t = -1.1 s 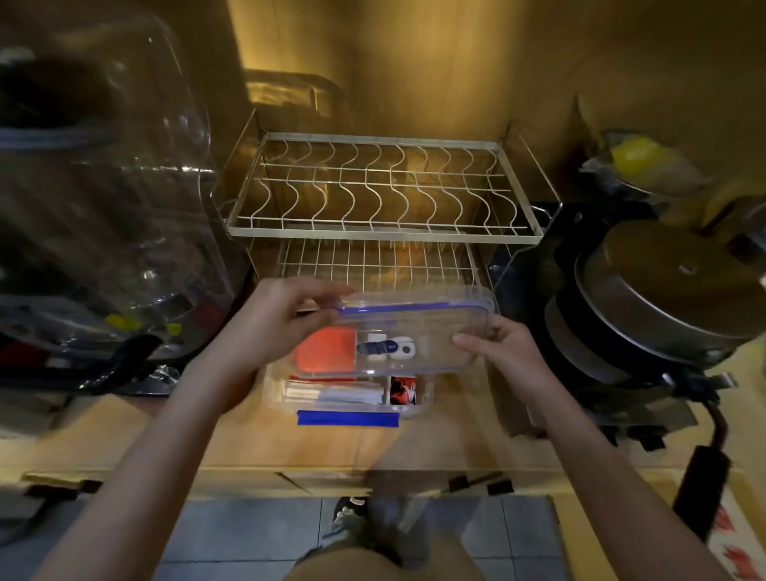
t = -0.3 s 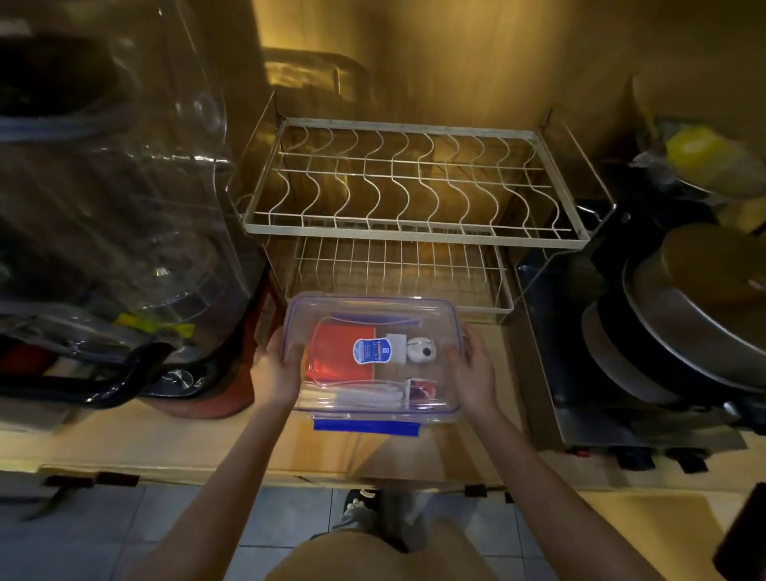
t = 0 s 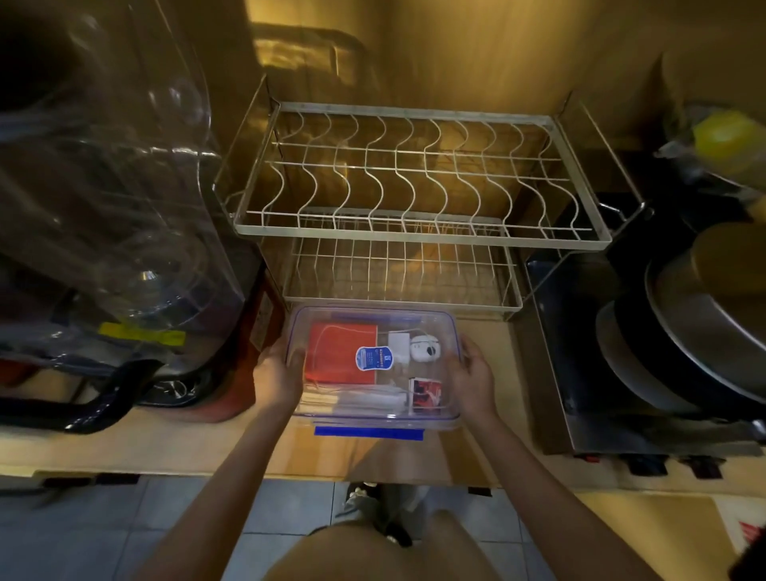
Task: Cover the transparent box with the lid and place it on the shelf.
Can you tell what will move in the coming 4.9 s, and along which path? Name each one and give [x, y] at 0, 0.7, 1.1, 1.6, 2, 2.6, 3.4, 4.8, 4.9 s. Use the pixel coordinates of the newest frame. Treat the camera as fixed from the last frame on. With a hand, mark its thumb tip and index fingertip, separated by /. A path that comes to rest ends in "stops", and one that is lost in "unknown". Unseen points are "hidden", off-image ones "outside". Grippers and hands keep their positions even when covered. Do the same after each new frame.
clear plastic lid with blue label: [373, 364] [375, 371] [375, 370] [378, 370] [378, 372] [377, 380] stops
transparent box with blue clips: [372, 376] [374, 382] [375, 381] [377, 382] stops
left hand: [299, 348]/[290, 344] [299, 347]/[286, 349] [299, 344]/[284, 345] [301, 349]/[285, 351] [298, 350]/[286, 357] [299, 354]/[290, 364] [300, 349]/[288, 360] [300, 363]/[281, 355] [304, 363]/[285, 361]
right hand: [446, 349]/[453, 331] [452, 351]/[460, 331] [454, 361]/[468, 334] [375, 315]/[376, 308] [354, 321]/[378, 320] [353, 327]/[382, 313] [366, 327]/[377, 302] [386, 428]/[380, 406] [414, 388]/[411, 378]

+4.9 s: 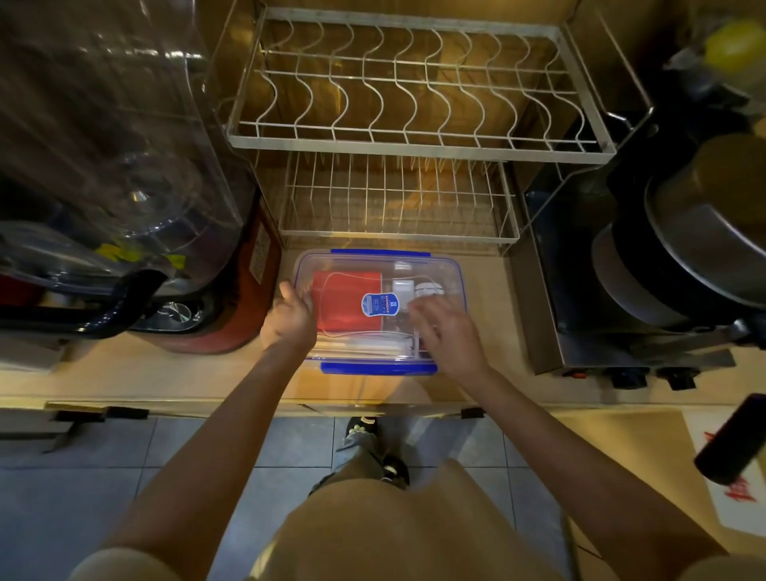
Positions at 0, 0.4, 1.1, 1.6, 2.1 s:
clear plastic lid with blue label: [379, 307] [379, 307] [416, 232] outside outside
transparent box with blue clips: [378, 316] [379, 318] [414, 282] [445, 6] [387, 46]
left hand: [305, 292]/[285, 292] [308, 284]/[287, 289] [292, 182]/[267, 214] outside outside
right hand: [415, 312]/[411, 304] [443, 298]/[448, 307] [541, 216]/[541, 230] outside outside

